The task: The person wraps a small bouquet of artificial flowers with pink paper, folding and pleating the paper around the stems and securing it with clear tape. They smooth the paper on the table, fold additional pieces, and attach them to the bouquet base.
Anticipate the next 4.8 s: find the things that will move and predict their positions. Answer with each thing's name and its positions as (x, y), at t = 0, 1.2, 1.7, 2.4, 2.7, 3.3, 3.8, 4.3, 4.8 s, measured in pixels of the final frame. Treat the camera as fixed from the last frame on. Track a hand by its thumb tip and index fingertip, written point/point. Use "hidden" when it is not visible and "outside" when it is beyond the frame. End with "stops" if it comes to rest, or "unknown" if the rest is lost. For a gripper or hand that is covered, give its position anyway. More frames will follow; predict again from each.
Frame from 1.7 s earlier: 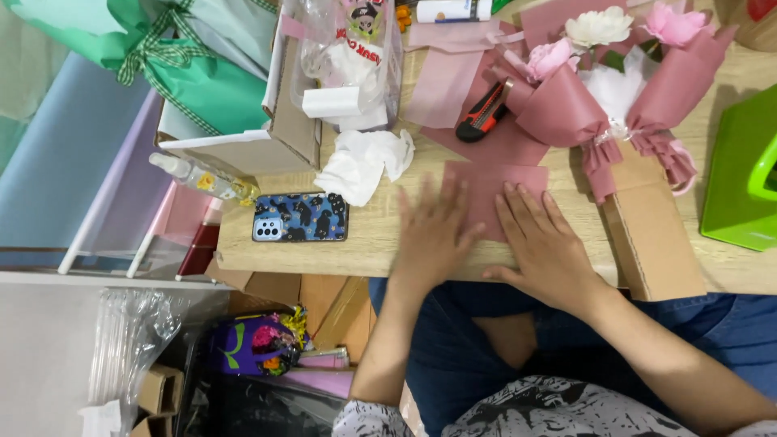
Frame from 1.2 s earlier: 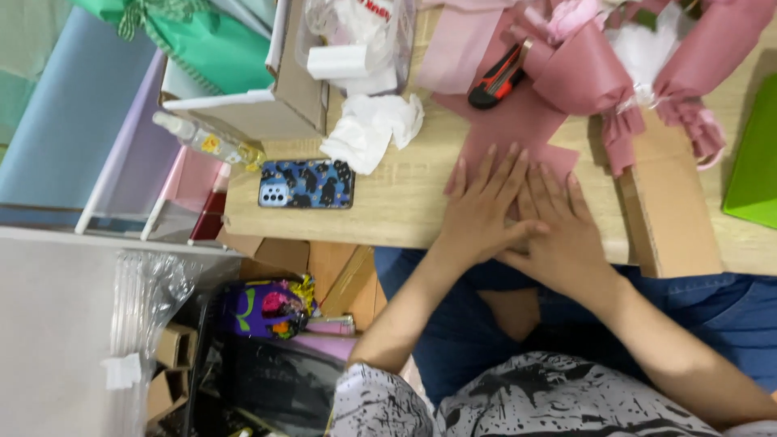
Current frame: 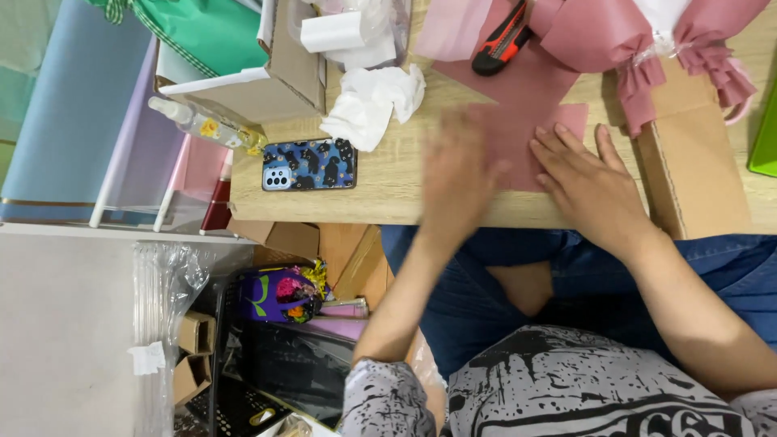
small pink paper sheet: (524, 147) (529, 149) (537, 146) (511, 142) (526, 154) (581, 166) (643, 194) (656, 202) (654, 182)
left hand: (509, 166)/(475, 113) (453, 167)/(407, 142) (522, 138)/(495, 90) (490, 167)/(448, 125) (497, 185)/(481, 165) (568, 185)/(574, 168) (606, 212)/(604, 190) (616, 229)/(616, 216) (611, 206)/(604, 202)
right hand: (543, 178)/(531, 143) (520, 236)/(541, 166) (553, 187)/(559, 153) (540, 195)/(574, 137) (559, 185)/(575, 140) (625, 207)/(659, 155) (677, 191)/(707, 162) (708, 190)/(707, 174) (663, 224)/(677, 211)

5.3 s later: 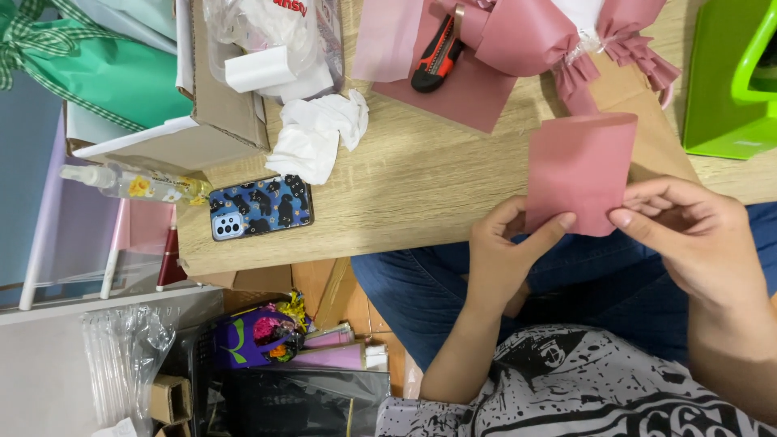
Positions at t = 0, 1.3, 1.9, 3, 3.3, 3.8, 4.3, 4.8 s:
small pink paper sheet: (580, 175) (570, 181) (579, 186) (568, 178) (563, 176) (569, 170) (569, 179) (575, 171)
left hand: (570, 220)/(559, 205) (571, 220)/(563, 203) (575, 224)/(565, 204) (565, 218)/(538, 200) (582, 220)/(533, 173) (570, 190)/(546, 184) (572, 190)/(547, 170) (587, 216)/(563, 174)
right hand: (616, 221)/(620, 199) (588, 217)/(590, 217) (590, 223)/(587, 220) (584, 216)/(585, 219) (585, 214)/(587, 216) (594, 197)/(603, 202) (596, 214)/(597, 218) (601, 212)/(601, 211)

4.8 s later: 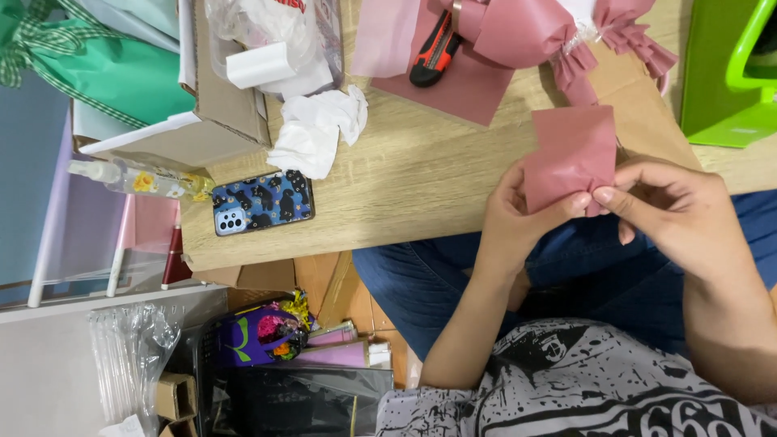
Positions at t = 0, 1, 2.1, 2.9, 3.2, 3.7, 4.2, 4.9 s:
small pink paper sheet: (572, 158) (557, 158) (541, 155) (539, 157) (545, 151) (560, 150) (561, 148) (584, 128)
left hand: (584, 201)/(560, 161) (579, 197)/(568, 186) (578, 184)/(576, 175) (581, 177)/(570, 167) (571, 190)/(513, 156) (563, 152)/(549, 158) (594, 171)/(559, 125) (594, 176)/(586, 164)
right hand: (598, 198)/(598, 197) (607, 200)/(603, 187) (589, 188)/(594, 187) (584, 179)/(593, 178) (596, 169)/(601, 167) (605, 161)/(608, 165) (610, 166)/(609, 171) (617, 169)/(626, 167)

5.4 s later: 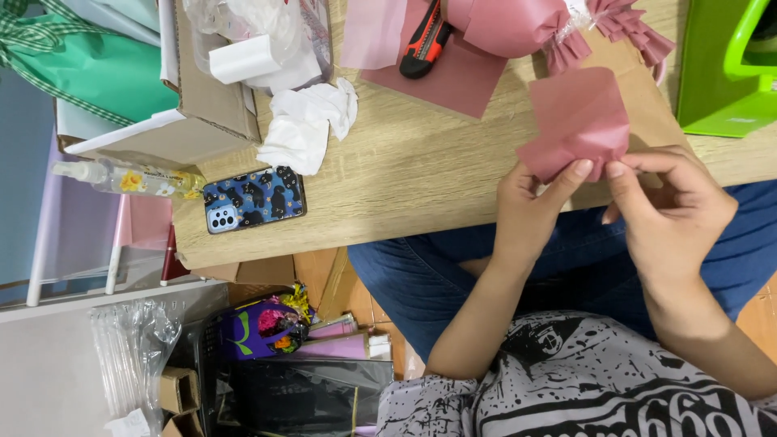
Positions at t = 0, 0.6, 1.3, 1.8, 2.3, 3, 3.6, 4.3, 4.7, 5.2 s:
small pink paper sheet: (578, 123) (563, 128) (572, 146) (585, 135) (600, 117) (601, 118) (597, 117) (590, 123) (597, 120) (625, 94)
left hand: (586, 166)/(585, 159) (586, 164)/(576, 144) (562, 155)/(558, 140) (570, 151)/(531, 100) (617, 170)/(603, 159) (616, 169)/(608, 148) (594, 173)/(543, 154) (584, 164)/(567, 164) (585, 157)/(572, 166) (573, 154)/(550, 142)
right hand: (610, 161)/(620, 160) (593, 171)/(603, 161) (622, 153)/(629, 159) (645, 146)/(644, 154) (640, 151)/(648, 158) (633, 150)/(637, 157) (650, 133)/(655, 139) (640, 140)/(649, 145) (653, 138)/(654, 137) (668, 128)/(677, 128)

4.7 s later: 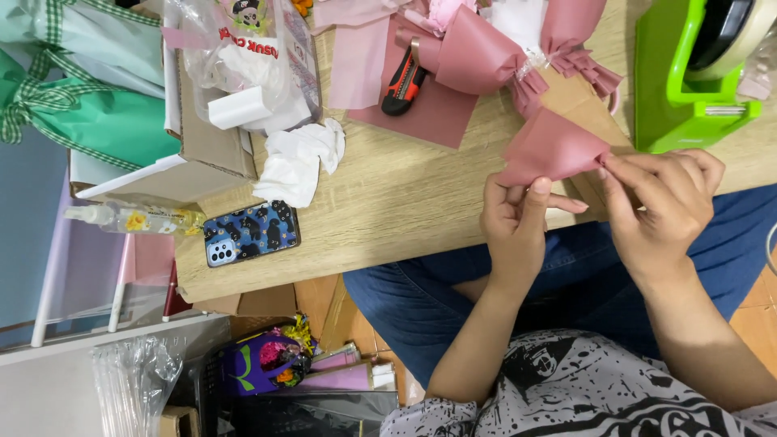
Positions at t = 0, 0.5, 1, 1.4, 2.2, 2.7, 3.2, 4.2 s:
small pink paper sheet: (552, 147) (577, 122) (521, 72) (516, 91) (517, 80) (519, 84) (516, 71) (515, 77)
pink-wrapped flower bouquet with cardboard base: (537, 61) (537, 61) (560, 85) (561, 80) (562, 84) (563, 86) (558, 87) (558, 92)
left hand: (544, 181)/(535, 189) (531, 178)/(511, 169) (621, 186)/(601, 157) (613, 186)/(594, 166) (562, 141)/(558, 90) (565, 145)/(554, 92) (543, 135)/(548, 101) (545, 123)/(500, 106)
right hand: (604, 160)/(605, 159) (618, 151)/(626, 150) (576, 74)/(576, 73) (571, 94)/(575, 88) (563, 95)/(565, 90) (566, 96)/(568, 89) (553, 107)/(562, 101) (551, 96)/(558, 104)

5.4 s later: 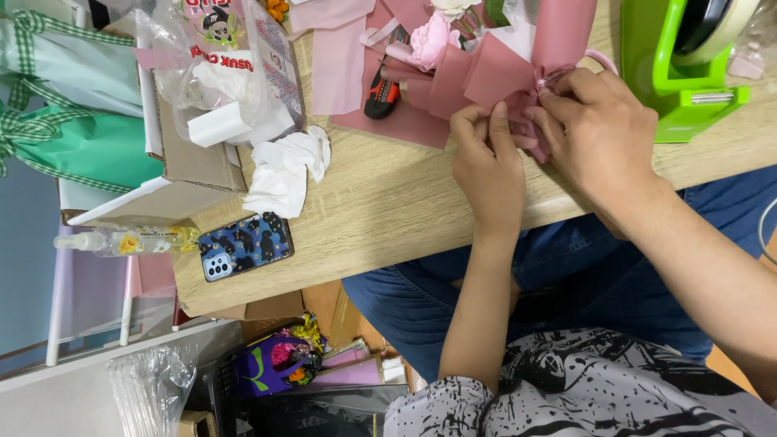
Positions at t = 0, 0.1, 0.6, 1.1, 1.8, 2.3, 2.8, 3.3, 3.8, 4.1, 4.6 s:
small pink paper sheet: (498, 72) (497, 71) (498, 73) (500, 72) (497, 77) (492, 79) (503, 108) (514, 110) (505, 115) (499, 111) (497, 111)
pink-wrapped flower bouquet with cardboard base: (545, 84) (544, 83) (543, 83) (544, 80) (541, 83) (539, 81) (555, 110) (566, 117) (555, 123) (548, 119) (548, 122)
left hand: (500, 110)/(493, 117) (500, 106)/(492, 114) (503, 107)/(462, 89) (505, 92)/(530, 86) (506, 88)/(520, 103) (530, 124)/(512, 99) (542, 137)/(506, 108) (545, 136)/(531, 122) (538, 139)/(525, 120) (533, 135)/(513, 116) (540, 138)/(533, 133)
right hand: (533, 101)/(546, 111) (534, 99)/(547, 112) (532, 105)/(540, 103) (536, 85)/(546, 103) (535, 91)/(544, 89) (536, 92)/(549, 97) (544, 119)/(556, 127) (561, 122)/(565, 127) (546, 126)/(555, 131) (545, 146)/(539, 137) (542, 168)/(540, 140)

